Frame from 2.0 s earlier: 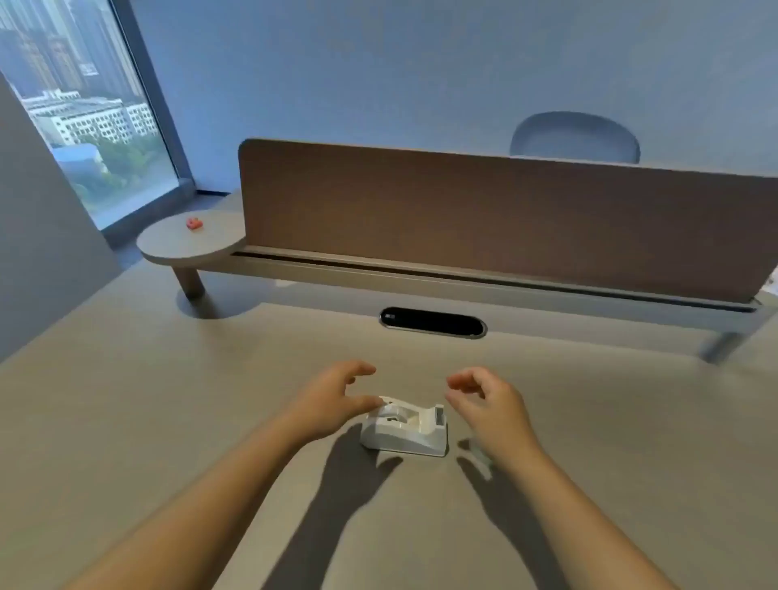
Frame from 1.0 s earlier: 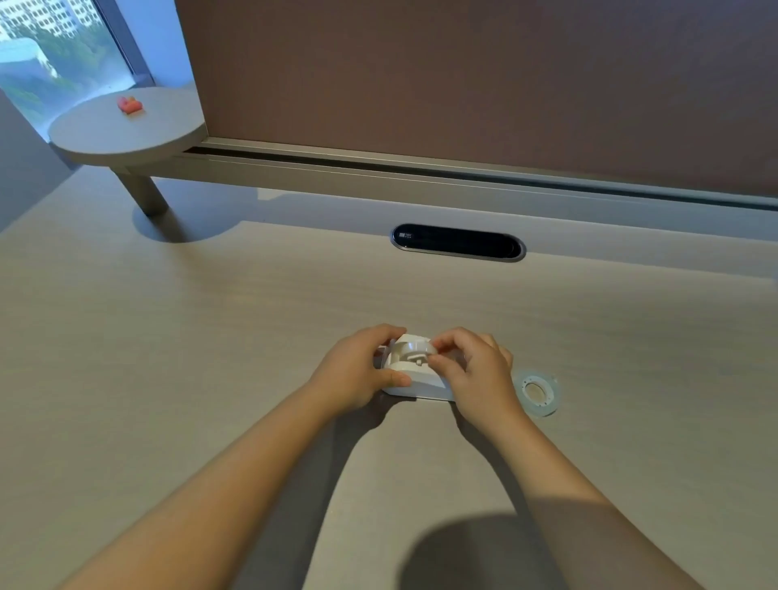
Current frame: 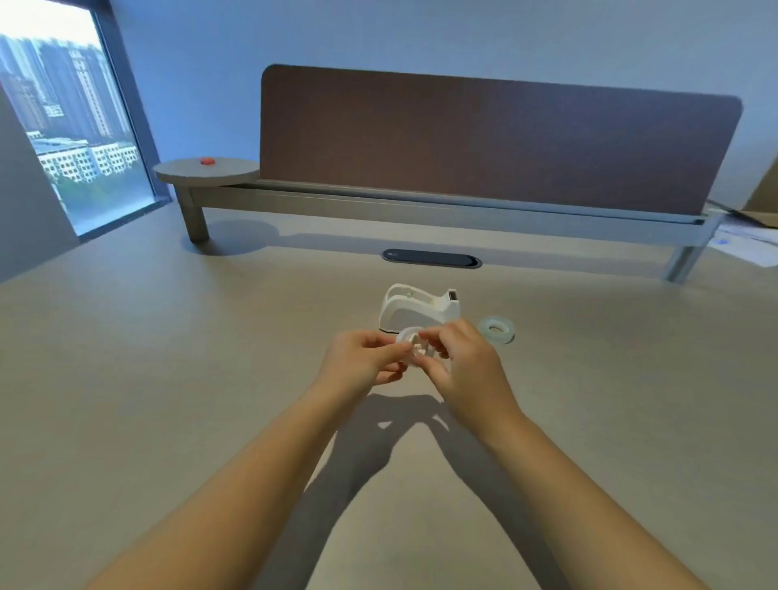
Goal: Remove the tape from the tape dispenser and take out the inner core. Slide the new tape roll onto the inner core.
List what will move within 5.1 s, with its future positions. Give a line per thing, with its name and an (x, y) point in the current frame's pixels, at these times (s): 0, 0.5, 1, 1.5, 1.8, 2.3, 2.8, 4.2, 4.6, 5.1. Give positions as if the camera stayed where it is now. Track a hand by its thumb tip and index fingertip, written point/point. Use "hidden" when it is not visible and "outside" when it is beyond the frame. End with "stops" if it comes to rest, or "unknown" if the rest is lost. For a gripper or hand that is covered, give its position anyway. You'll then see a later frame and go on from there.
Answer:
white empty tape ring: (413, 343) (429, 331) (433, 347) (433, 354) (423, 350) (421, 360) (419, 368) hidden hidden hidden
small white plastic inner core: (419, 347) (436, 336) (439, 349) (443, 353) (436, 348) (433, 352) (497, 352) (494, 340) (485, 341) (484, 339)
translucent full tape roll: (496, 328) (496, 328) (496, 328) (496, 328) (496, 328) (496, 328) (496, 328) (471, 342) stops
left hand: (414, 337)/(417, 346) (427, 326)/(434, 335) (431, 339)/(438, 346) (439, 336)/(438, 351) (428, 331)/(425, 350) (420, 334)/(428, 351) (410, 335)/(403, 347) (462, 324)/(480, 331) (464, 327)/(483, 338) (464, 322)/(479, 331)
right hand: (409, 342)/(414, 328) (422, 341)/(433, 332) (426, 349)/(435, 342) (430, 362)/(435, 350) (428, 352)/(425, 341) (422, 355)/(426, 340) (489, 345)/(493, 335) (485, 340)/(493, 326) (476, 341)/(480, 333) (473, 336)/(475, 326)

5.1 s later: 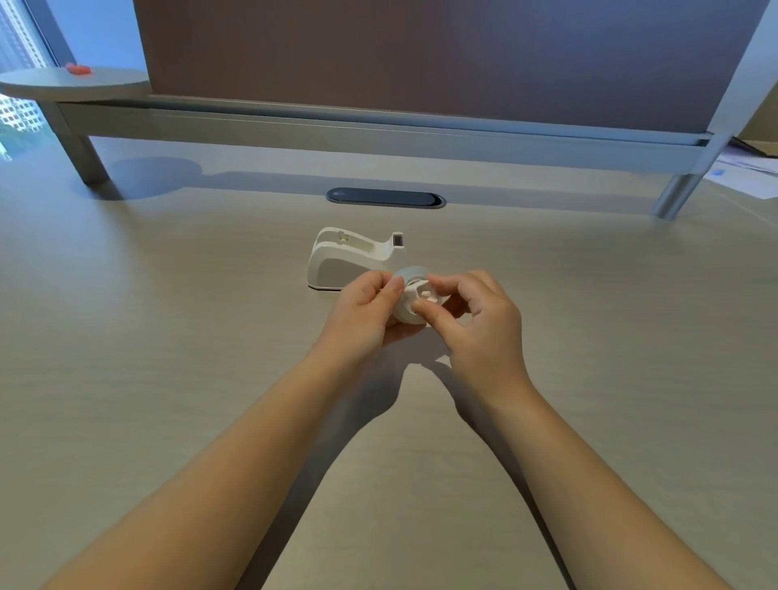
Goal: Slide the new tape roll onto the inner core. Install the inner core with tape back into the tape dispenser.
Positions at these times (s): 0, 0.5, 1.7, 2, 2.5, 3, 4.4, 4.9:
small white plastic inner core: (421, 297) (422, 302) (418, 310) (403, 301) (341, 226) hidden (346, 245) (346, 245)
translucent full tape roll: (415, 294) (422, 300) (422, 301) (404, 294) (340, 222) (347, 239) (345, 239) (339, 238)
left hand: (402, 273)/(420, 285) (409, 277)/(427, 288) (416, 297)/(423, 267) (398, 283)/(409, 273) (334, 205)/(335, 204) (340, 228)/(341, 225) (332, 250)/(329, 228) (340, 247)/(330, 227)
right hand: (412, 292)/(415, 278) (432, 301)/(428, 304) (413, 302)/(424, 294) (404, 289)/(410, 277) (369, 249)/(382, 219) (355, 252)/(373, 223) (347, 216)/(347, 218) (329, 222)/(352, 228)

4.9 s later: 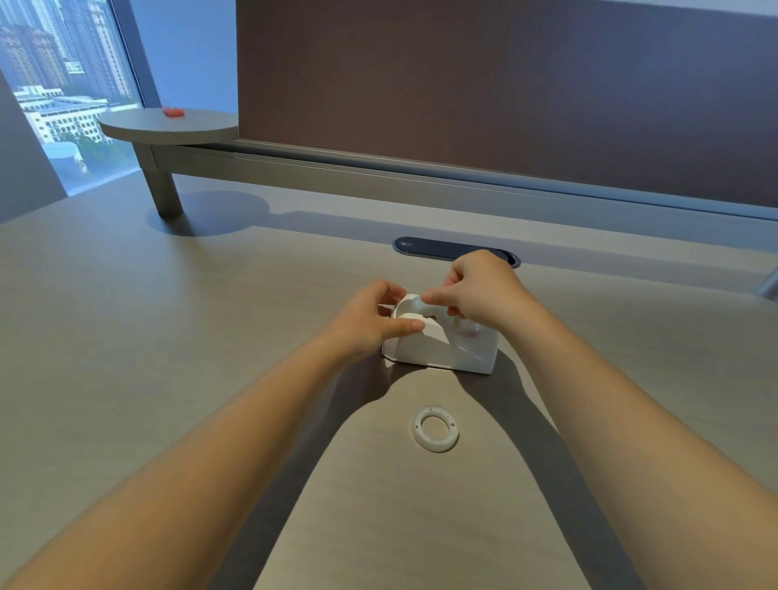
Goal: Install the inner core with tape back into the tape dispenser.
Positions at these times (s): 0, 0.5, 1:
right hand: (414, 291)/(442, 303) (485, 293)/(472, 266) (493, 300)/(505, 295)

